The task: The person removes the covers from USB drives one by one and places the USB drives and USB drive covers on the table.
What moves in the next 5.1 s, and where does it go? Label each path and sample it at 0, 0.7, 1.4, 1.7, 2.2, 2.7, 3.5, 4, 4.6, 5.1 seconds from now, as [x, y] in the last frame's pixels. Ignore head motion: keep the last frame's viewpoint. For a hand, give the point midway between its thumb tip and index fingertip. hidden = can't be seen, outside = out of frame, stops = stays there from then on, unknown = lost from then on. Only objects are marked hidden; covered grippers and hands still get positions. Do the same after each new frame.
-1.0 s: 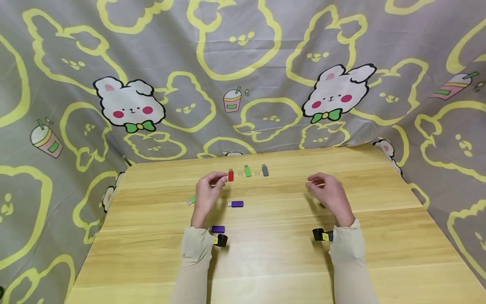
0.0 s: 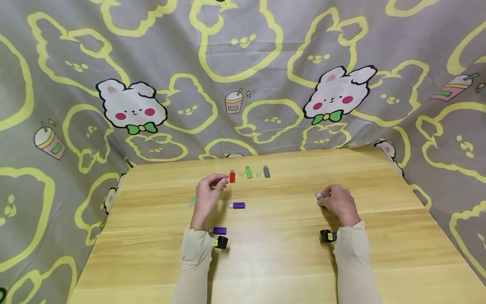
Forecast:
gray USB drive: [320, 198] [292, 186] [269, 188] [266, 190] [264, 190] [270, 189] [283, 184] [287, 177] [286, 168] [286, 169]
clear USB cover: [318, 195] [288, 184] [264, 186] [261, 188] [260, 189] [244, 180] [235, 179] stops
left hand: [227, 179] [238, 180] [261, 187] [262, 188] [261, 190] [246, 182] [235, 179] stops
right hand: [323, 201] [292, 189] [269, 190] [265, 192] [264, 193] [273, 192] [284, 187] [287, 175] [287, 166] [286, 167]

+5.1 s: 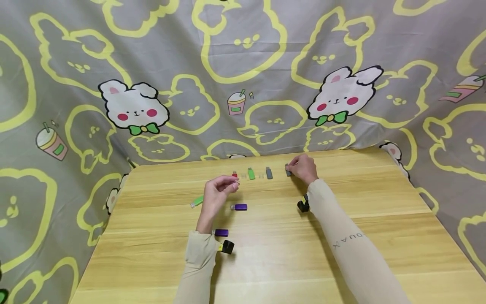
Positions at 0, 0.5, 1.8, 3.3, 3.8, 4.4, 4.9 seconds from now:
clear USB cover: [238, 182] [238, 182] [274, 173] hidden hidden [280, 174] [280, 174]
left hand: [238, 183] [238, 185] [275, 173] [281, 173] [282, 167] [251, 170] [229, 176]
right hand: [289, 168] [292, 164] [314, 182] [330, 181] [328, 181] [329, 191] [344, 214]

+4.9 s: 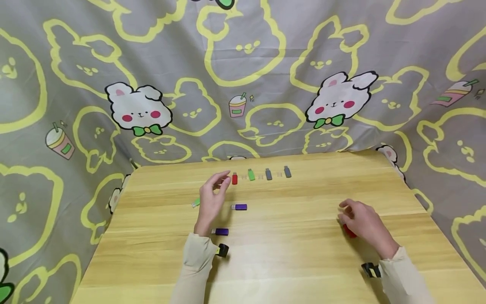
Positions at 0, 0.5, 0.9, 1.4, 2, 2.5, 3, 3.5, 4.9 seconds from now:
red USB drive: [349, 231] [349, 228] [346, 222] [321, 202] [290, 187] [279, 189] [274, 193] [272, 193] [295, 187]
clear USB cover: [345, 222] [345, 223] [342, 219] [316, 197] [285, 184] [273, 187] [268, 190] [266, 190] [241, 180]
left hand: [230, 176] [224, 178] [214, 176] [225, 177] [245, 181] [265, 186] [270, 189] [268, 190] [241, 180]
right hand: [341, 213] [348, 226] [344, 222] [318, 199] [288, 187] [279, 190] [273, 194] [271, 195] [297, 185]

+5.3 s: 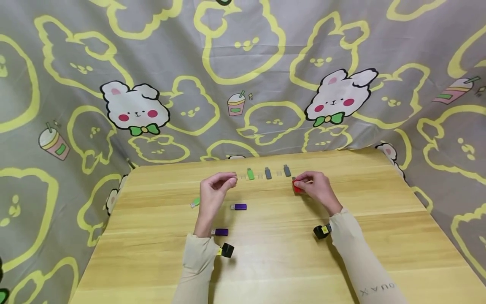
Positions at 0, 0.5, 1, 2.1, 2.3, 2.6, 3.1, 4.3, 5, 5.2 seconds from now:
clear USB cover: [235, 178] [237, 179] [240, 181] [286, 188] [288, 191] stops
left hand: [236, 178] [237, 179] [240, 183] [288, 188] [290, 190] [292, 190] [290, 188] [224, 173] [204, 175] [205, 175]
right hand: [296, 183] [296, 188] [297, 189] [314, 182] [314, 183] [314, 183] [312, 183] [289, 182] [246, 201] [238, 204]

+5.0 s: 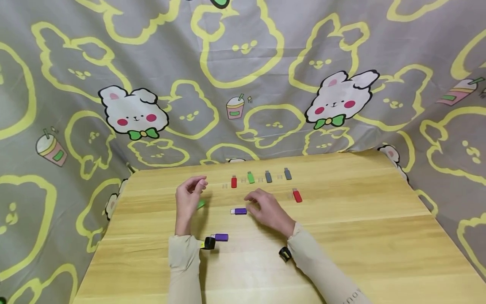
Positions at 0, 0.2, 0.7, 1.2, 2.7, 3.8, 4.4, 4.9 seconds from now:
purple USB drive: [240, 211] [239, 210] [238, 211] [250, 205] [258, 190] [259, 191] [278, 187] [276, 194]
clear USB cover: [232, 211] [233, 211] [233, 211] [244, 205] [252, 189] [248, 187] [230, 182] [232, 182]
left hand: [204, 179] [204, 179] [208, 179] [214, 179] [253, 189] [245, 186] [230, 182] [232, 183]
right hand: [246, 205] [238, 209] [235, 213] [245, 207] [256, 192] [261, 192] [277, 185] [275, 190]

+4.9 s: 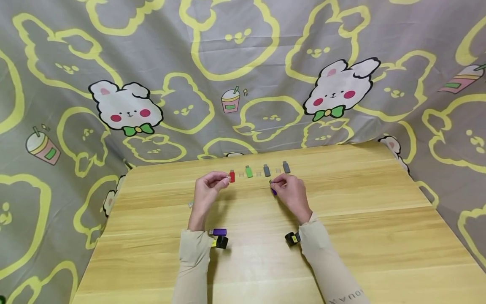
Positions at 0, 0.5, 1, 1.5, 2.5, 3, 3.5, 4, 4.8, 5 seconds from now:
clear USB cover: [229, 178] [229, 179] [231, 180] [236, 180] [264, 192] stops
left hand: [228, 178] [229, 179] [231, 180] [237, 182] [265, 192] [267, 191] [251, 182] [212, 170] [169, 183] [168, 187]
right hand: [272, 185] [271, 190] [273, 190] [272, 183] [293, 174] [294, 176] [289, 177] [271, 183] [229, 211] [220, 222]

